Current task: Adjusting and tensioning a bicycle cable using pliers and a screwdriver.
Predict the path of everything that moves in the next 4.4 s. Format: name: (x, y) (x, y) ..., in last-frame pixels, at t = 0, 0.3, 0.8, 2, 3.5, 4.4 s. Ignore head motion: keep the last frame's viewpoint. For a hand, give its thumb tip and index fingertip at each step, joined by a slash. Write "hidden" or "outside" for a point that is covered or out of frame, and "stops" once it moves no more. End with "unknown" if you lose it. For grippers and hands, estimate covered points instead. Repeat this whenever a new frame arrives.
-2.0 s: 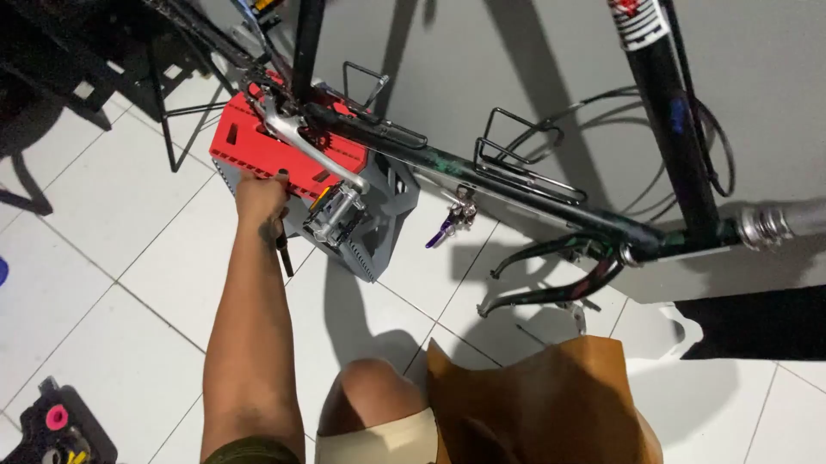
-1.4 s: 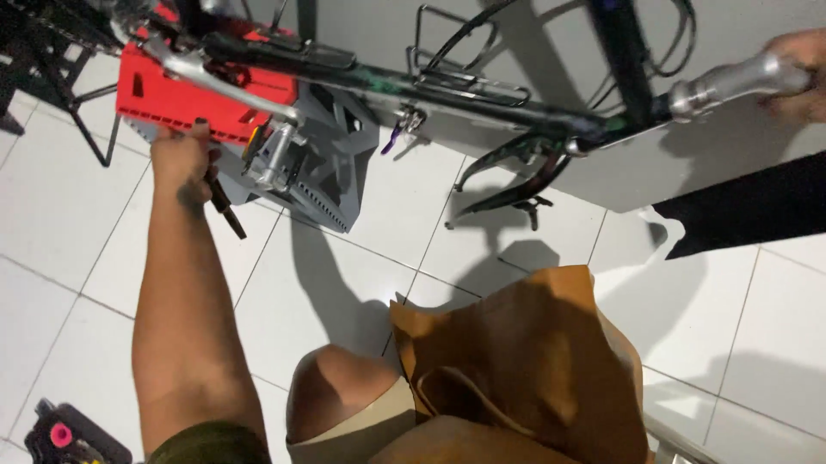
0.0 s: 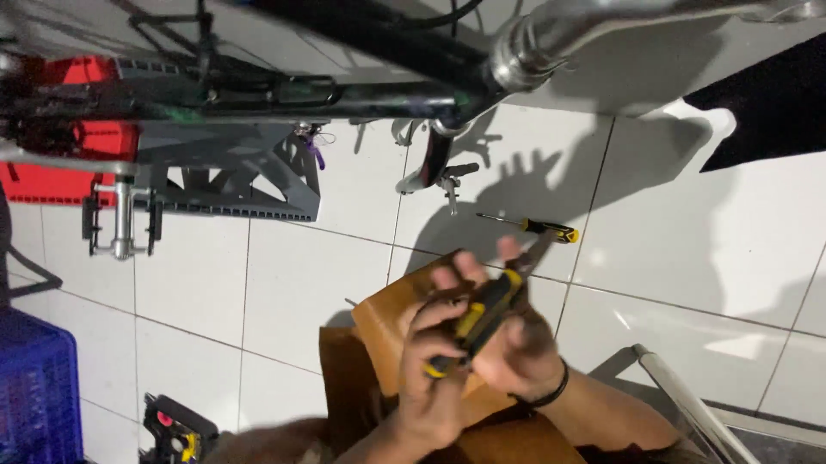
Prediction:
pliers with yellow and black handles: (497, 296) (500, 242) (553, 228) (500, 204) (522, 211) (488, 236)
screwdriver with yellow and black handle: (532, 226) (532, 226) (532, 226) (469, 255) (425, 227) (433, 234)
left hand: (457, 358)/(453, 355) (480, 282)/(473, 250) (441, 252)/(436, 254) (478, 259)/(475, 251) (454, 221)/(435, 211) (459, 227)/(444, 229)
right hand: (508, 328)/(499, 249) (481, 276)/(474, 220) (536, 245)/(532, 236) (529, 212)/(513, 223) (535, 216)/(536, 221) (517, 237)/(497, 215)

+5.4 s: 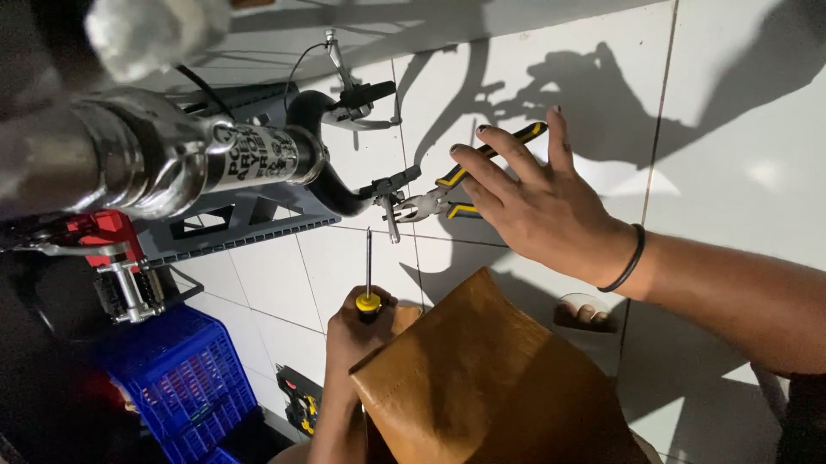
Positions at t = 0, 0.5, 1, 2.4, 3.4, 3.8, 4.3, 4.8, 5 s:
pliers with yellow and black handles: (458, 191) (458, 196) (452, 202) (479, 184) (493, 180) stops
screwdriver with yellow and black handle: (368, 296) (346, 290) (326, 288) (304, 248) (300, 247) (315, 238) (305, 241) (318, 235) (321, 234)
left hand: (385, 314)/(388, 305) (358, 303)/(361, 301) (332, 302)/(333, 297) (288, 264)/(291, 245) (290, 264)/(280, 239) (275, 230)/(268, 229) (280, 246)/(288, 233) (302, 243)/(303, 245) (308, 248)/(302, 236)
right hand: (480, 196)/(475, 183) (491, 193)/(496, 203) (500, 179)/(472, 162) (525, 185)/(483, 157) (536, 197)/(495, 144) (539, 194)/(498, 147) (531, 194)/(491, 150) (539, 191)/(495, 151) (542, 194)/(500, 152)

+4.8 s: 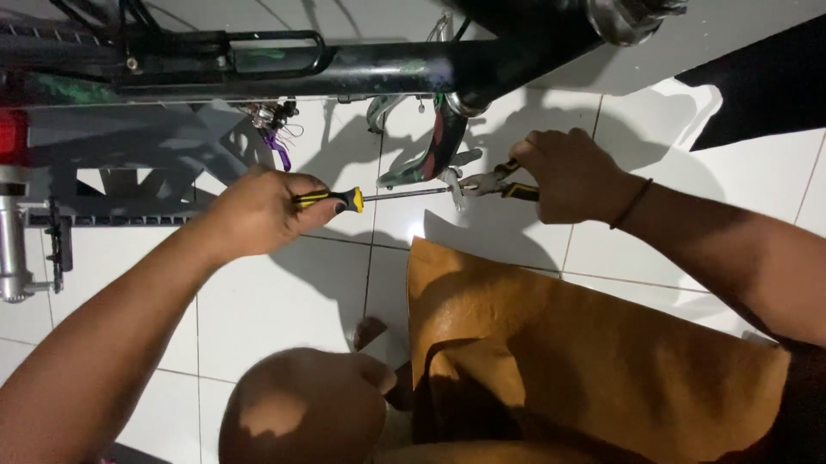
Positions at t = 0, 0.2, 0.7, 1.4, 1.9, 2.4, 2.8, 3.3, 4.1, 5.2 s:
left hand: (339, 205)/(326, 212) (340, 214)/(323, 202) (336, 214)/(330, 214) (341, 225)/(325, 210) (349, 222)/(337, 207) (335, 239)/(333, 200) (343, 229)/(339, 208) (343, 216)/(344, 211) (353, 221)/(341, 210) (352, 223)/(347, 206)
right hand: (550, 193)/(514, 157) (549, 197)/(517, 159) (546, 192)/(514, 161) (553, 183)/(526, 157) (553, 181)/(523, 153) (550, 181)/(525, 157) (548, 177)/(523, 152) (550, 172)/(528, 152) (546, 170)/(527, 160) (546, 156)/(532, 156)

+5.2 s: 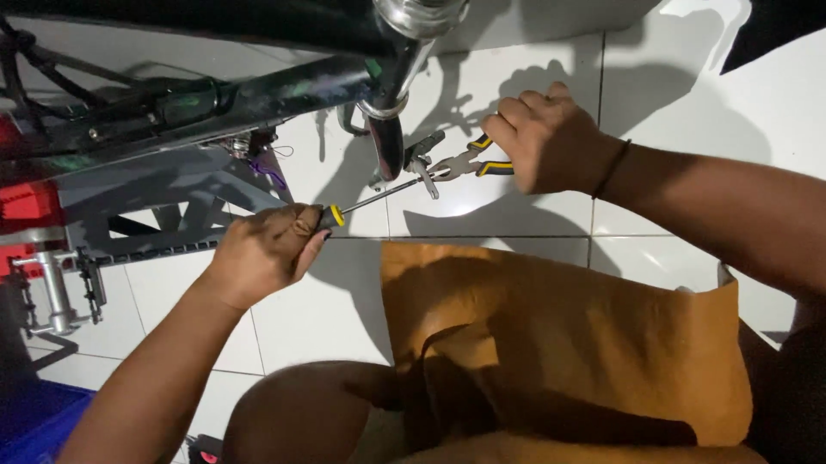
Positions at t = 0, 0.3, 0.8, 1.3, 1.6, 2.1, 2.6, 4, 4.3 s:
left hand: (325, 232)/(319, 216) (318, 228)/(327, 232) (325, 239)/(321, 214) (319, 234)/(329, 224) (322, 249)/(318, 218) (339, 235)/(317, 208) (318, 224)/(320, 227) (328, 241)/(318, 225) (333, 237)/(324, 211)
right hand: (512, 128)/(499, 130) (511, 123)/(499, 129) (512, 126)/(501, 132) (529, 143)/(505, 125) (525, 147)/(500, 125) (525, 146)/(502, 128) (520, 140)/(500, 125) (515, 145)/(494, 125) (515, 146)/(496, 125)

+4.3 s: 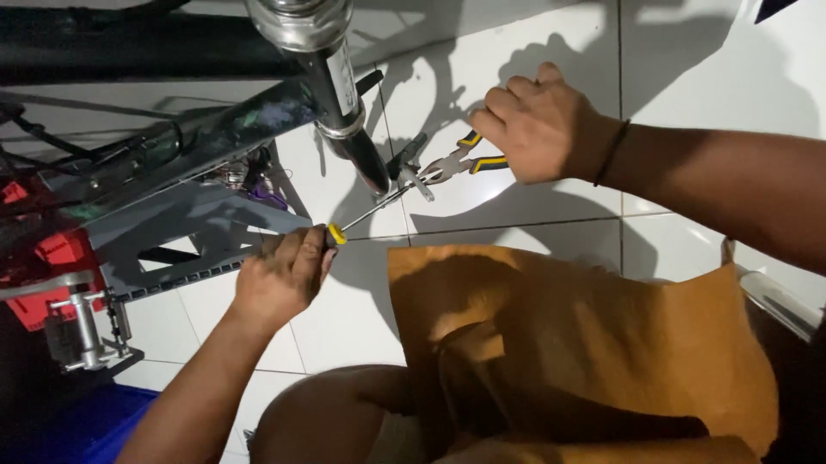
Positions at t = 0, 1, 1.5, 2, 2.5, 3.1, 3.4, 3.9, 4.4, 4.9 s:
screwdriver with yellow and black handle: (336, 235) (342, 235) (339, 242) (336, 260) (337, 252) (390, 221) (402, 225) stops
left hand: (330, 250)/(318, 225) (338, 249)/(330, 230) (334, 261)/(331, 238) (327, 281)/(324, 253) (334, 274)/(327, 246) (434, 218)/(410, 211) (435, 205)/(410, 194) (437, 214)/(418, 207) (436, 205)/(415, 203) (439, 203)/(420, 218)
right hand: (512, 135)/(489, 116) (508, 125)/(490, 114) (505, 124)/(490, 113) (505, 117)/(485, 110) (501, 145)/(463, 142) (507, 155)/(470, 141) (507, 151)/(473, 141) (507, 142)/(474, 130) (501, 120)/(477, 118) (500, 125)/(474, 117)

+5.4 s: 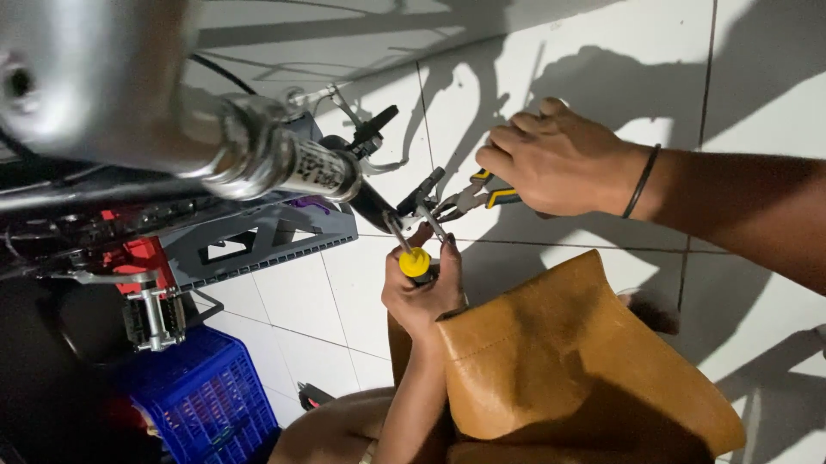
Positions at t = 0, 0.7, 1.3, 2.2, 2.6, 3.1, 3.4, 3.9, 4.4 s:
pliers with yellow and black handles: (484, 191) (498, 177) (477, 190) (465, 196) (465, 197) (471, 191) (472, 194) (465, 199) (460, 197)
screwdriver with yellow and black handle: (414, 262) (324, 319) (351, 274) (350, 269) (349, 264) (358, 263) (354, 265) (355, 266) (346, 265)
left hand: (447, 244)/(429, 249) (310, 342)/(317, 324) (343, 296)/(335, 280) (341, 287)/(332, 275) (335, 275)/(321, 277) (344, 290)/(332, 254) (339, 285)/(332, 272) (333, 296)/(330, 268) (331, 286)/(321, 267)
right hand: (515, 161)/(498, 158) (544, 156)/(495, 150) (506, 154)/(483, 170) (480, 160)/(472, 171) (479, 162)/(477, 175) (498, 156)/(490, 169) (496, 155)/(485, 171) (480, 159)/(476, 173) (478, 165)/(470, 172)

